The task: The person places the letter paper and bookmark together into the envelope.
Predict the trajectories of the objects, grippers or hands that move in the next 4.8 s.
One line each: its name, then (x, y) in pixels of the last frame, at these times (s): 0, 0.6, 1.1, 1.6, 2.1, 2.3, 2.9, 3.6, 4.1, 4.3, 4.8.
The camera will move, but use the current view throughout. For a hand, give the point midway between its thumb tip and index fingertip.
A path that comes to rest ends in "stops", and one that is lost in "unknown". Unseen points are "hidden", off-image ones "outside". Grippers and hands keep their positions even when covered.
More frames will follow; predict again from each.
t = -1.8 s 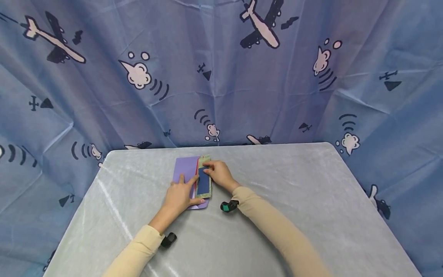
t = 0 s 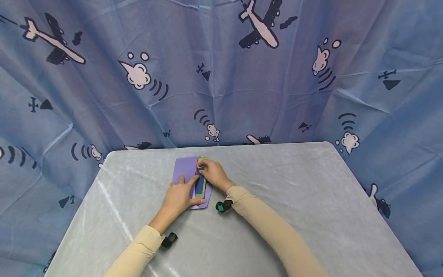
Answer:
right hand: (207, 168) (206, 169) (214, 163) (216, 166) (213, 170) (212, 170) (210, 170) (207, 170) stops

